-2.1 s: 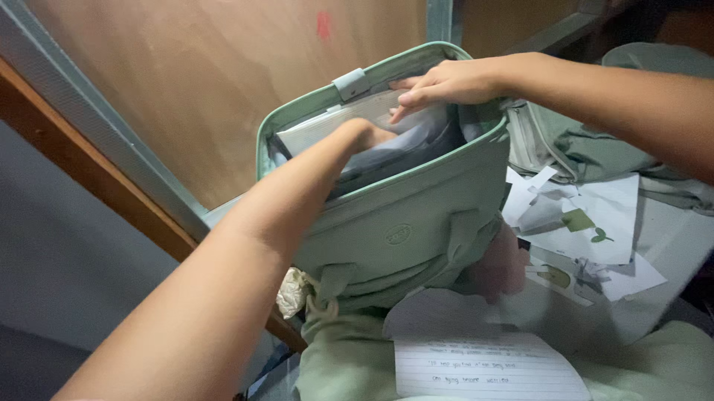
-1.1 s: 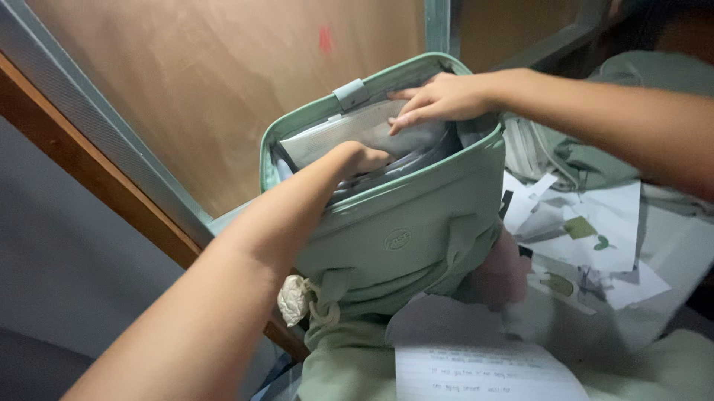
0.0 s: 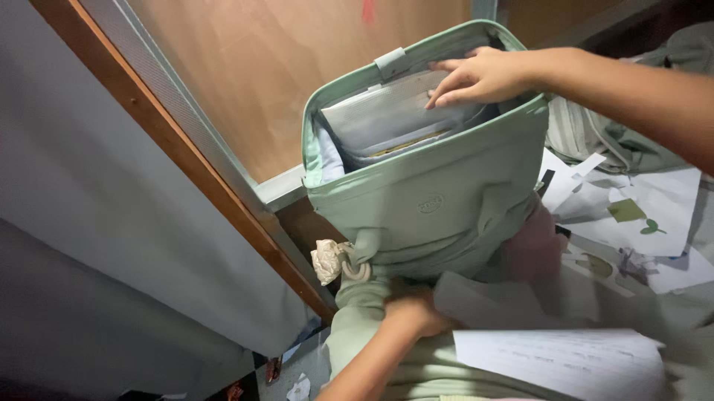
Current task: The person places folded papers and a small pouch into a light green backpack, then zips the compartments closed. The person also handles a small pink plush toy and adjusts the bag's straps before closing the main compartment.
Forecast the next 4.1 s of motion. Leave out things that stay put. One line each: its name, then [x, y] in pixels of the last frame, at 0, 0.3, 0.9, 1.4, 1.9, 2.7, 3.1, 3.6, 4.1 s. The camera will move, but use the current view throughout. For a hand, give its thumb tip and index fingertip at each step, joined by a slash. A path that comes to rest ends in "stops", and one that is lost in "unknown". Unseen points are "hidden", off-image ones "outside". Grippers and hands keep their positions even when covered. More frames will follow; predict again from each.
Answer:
light green backpack: [426, 173] [426, 175] [424, 171] [421, 172] [431, 161] [429, 143] [432, 163] [432, 163] [435, 170]
lined handwritten sheet: [535, 343] [533, 351] [530, 346] [543, 341] [528, 278] [449, 187] [446, 192] [445, 178] [439, 168]
left hand: [461, 329]/[425, 302] [448, 321]/[433, 305] [480, 352]/[445, 305] [472, 344]/[447, 314] [445, 254]/[444, 256] [370, 151]/[382, 130] [404, 150]/[401, 158] [410, 158]/[397, 163] [430, 153]/[432, 148]
right hand: [445, 104]/[433, 107] [445, 107]/[433, 111] [445, 106]/[433, 111] [445, 110]/[432, 114] [452, 88]/[438, 102] [480, 114]/[466, 103] [478, 121]/[471, 115] [444, 143]/[462, 147] [451, 114]/[465, 119]

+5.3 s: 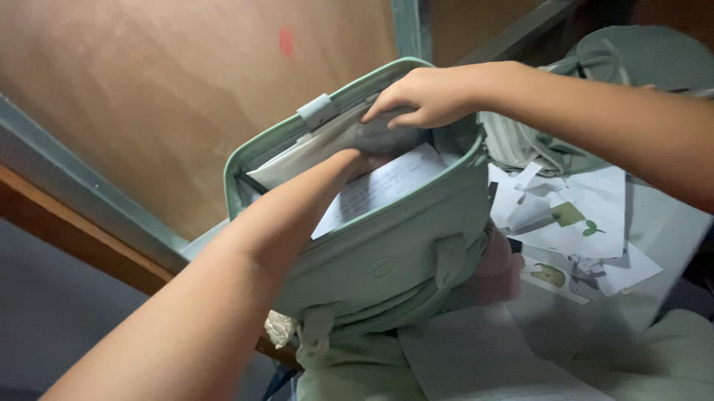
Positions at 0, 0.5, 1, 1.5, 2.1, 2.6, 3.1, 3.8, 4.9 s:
lined handwritten sheet: [382, 187] [376, 178] [371, 181] [362, 178] [369, 183] hidden hidden hidden hidden
white printed sheet: [480, 356] [480, 356] [480, 356] [480, 356] [480, 356] [480, 356] [506, 374] [407, 244] [401, 180]
left hand: [414, 160]/[420, 154] [384, 162]/[378, 163] [405, 167]/[412, 170] [380, 179]/[388, 182] [381, 176]/[388, 178] [389, 238]/[385, 230] outside/[471, 376] [305, 227]/[317, 229] [366, 187]/[350, 195]
right hand: [397, 128]/[370, 118] [394, 124]/[369, 116] [392, 139]/[371, 123] [385, 128]/[366, 113] [382, 133]/[367, 121] [380, 139]/[365, 125] [381, 152]/[369, 138] [410, 54]/[367, 103] [398, 125]/[403, 108]

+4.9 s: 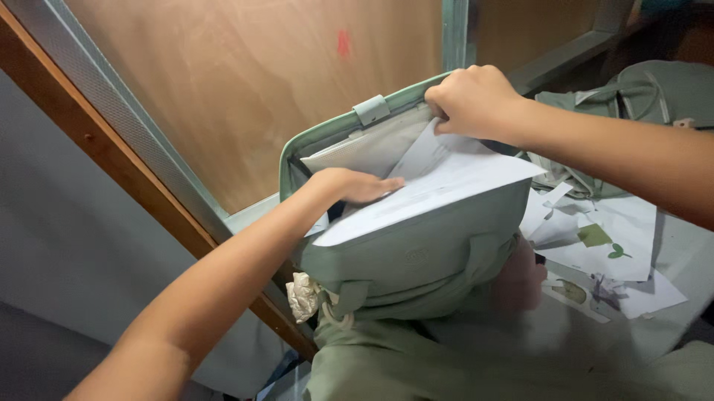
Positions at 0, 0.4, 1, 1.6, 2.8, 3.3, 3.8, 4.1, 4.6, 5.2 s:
light green backpack: [407, 223] [407, 223] [406, 222] [404, 219] [401, 204] [403, 215] [398, 205] [406, 217] [402, 203] [398, 217]
white printed sheet: [435, 184] [429, 172] [418, 196] [419, 195] [403, 189] [391, 196] [414, 192] hidden hidden hidden
left hand: [402, 185]/[384, 193] [413, 183]/[413, 190] [433, 179]/[426, 187] [423, 185]/[421, 169] [420, 194]/[416, 190] [428, 192]/[423, 191] [431, 192]/[425, 193] [429, 190]/[423, 192] [438, 188]/[432, 193] [424, 164]/[433, 172]
right hand: [442, 131]/[448, 116] [427, 148]/[439, 149] [432, 134]/[423, 150] [435, 135]/[427, 153] [431, 117]/[430, 139] [433, 130]/[431, 153] [430, 124]/[430, 147] [436, 143]/[437, 162] [429, 131]/[428, 152] [423, 145]/[421, 158]

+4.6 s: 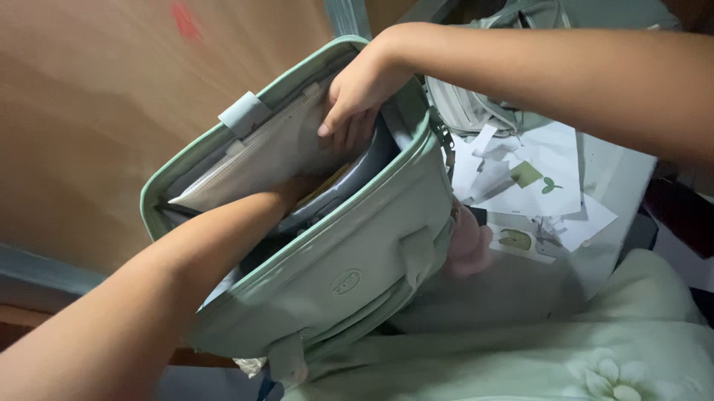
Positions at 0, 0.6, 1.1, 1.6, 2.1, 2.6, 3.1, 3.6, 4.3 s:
light green backpack: [318, 228] [320, 242] [307, 254] [302, 192] [272, 196] [279, 205] [283, 211] stops
pink plush toy: [469, 242] [469, 242] [469, 242] [469, 242] [469, 242] [469, 242] [425, 236] [419, 251] [422, 248]
left hand: [361, 175]/[357, 179] [330, 171]/[345, 172] [374, 326]/[356, 245] [336, 227]/[315, 143] [344, 267]/[329, 185] [344, 260]/[333, 188] [456, 263]/[458, 234] [434, 319]/[443, 282] [434, 322]/[441, 286]
right hand: [322, 132]/[332, 152] [322, 148]/[328, 157] [317, 124]/[320, 142] [373, 242]/[355, 178] [364, 225]/[352, 177] [495, 268]/[493, 239] [475, 264]/[466, 239] [460, 249]/[449, 224] [463, 240]/[452, 221]

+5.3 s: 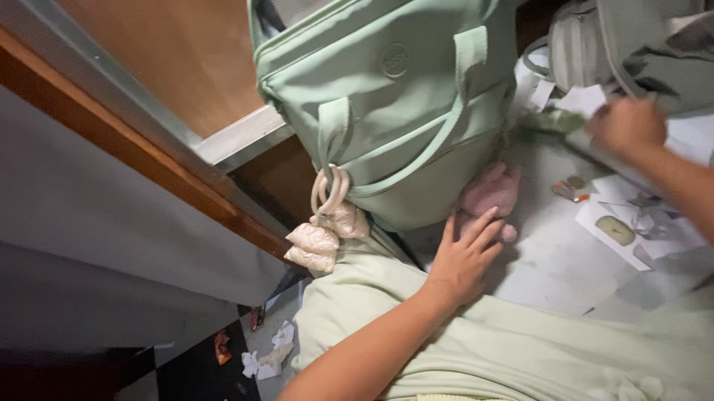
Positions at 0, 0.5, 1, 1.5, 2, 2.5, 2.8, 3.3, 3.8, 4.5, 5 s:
light green backpack: [388, 100] [388, 100] [388, 100] [388, 100] [388, 100] [392, 112] [394, 107] [394, 107] [407, 95] [438, 117] [428, 154]
pink plush toy: [491, 198] [491, 196] [491, 191] [497, 193] [500, 198] [497, 240] stops
coin: [576, 182] [576, 182] [576, 182] [576, 182] [576, 182] [575, 191] [573, 189] [560, 168] [552, 79] [422, 15] [479, 46]
white sheet with paper cutouts: [625, 139] [658, 105] [655, 162] stops
green leaf-print paper scrap: [552, 120] [593, 90] [536, 74] [539, 98] [550, 128] [550, 128] [550, 128] [550, 128] [550, 128] hidden hidden
left hand: [479, 277]/[499, 244] [478, 272]/[496, 242] [485, 266]/[512, 233] [505, 248]/[516, 220] [504, 281]/[505, 232] [401, 236]/[384, 180] [400, 248]/[388, 187] [389, 219]/[396, 178] [349, 98]/[315, 63] [375, 183]/[363, 159] [289, 106]/[279, 88]
right hand: [591, 128]/[600, 124] [664, 77]/[671, 67] [551, 117]/[543, 94] [544, 131]/[553, 137] [592, 151]/[602, 142] [580, 193]/[593, 177] [580, 195]/[588, 192] [560, 156]/[558, 158] [553, 48]/[544, 52] outside unknown

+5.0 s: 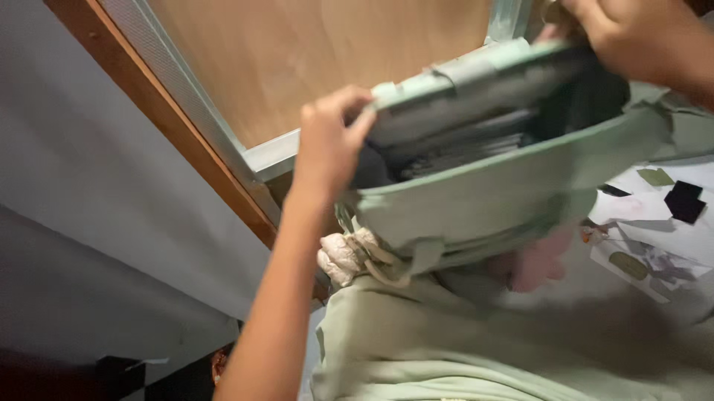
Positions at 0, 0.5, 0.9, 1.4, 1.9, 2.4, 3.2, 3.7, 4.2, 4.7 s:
light green backpack: [491, 167] [531, 211] [536, 243] [535, 264] [553, 264] [547, 266] [550, 256] [538, 282] [521, 253] [530, 237]
coin: [591, 80] [671, 118] hidden hidden hidden [711, 187] hidden hidden hidden [545, 140]
left hand: [380, 111]/[372, 95] [456, 237]/[453, 215] [467, 328]/[467, 300] [440, 218]/[439, 221] [443, 181]/[425, 175] [403, 236]/[388, 237] [609, 351]/[594, 342] [497, 212]/[501, 196] [492, 134]/[495, 127] [496, 121]/[501, 109]

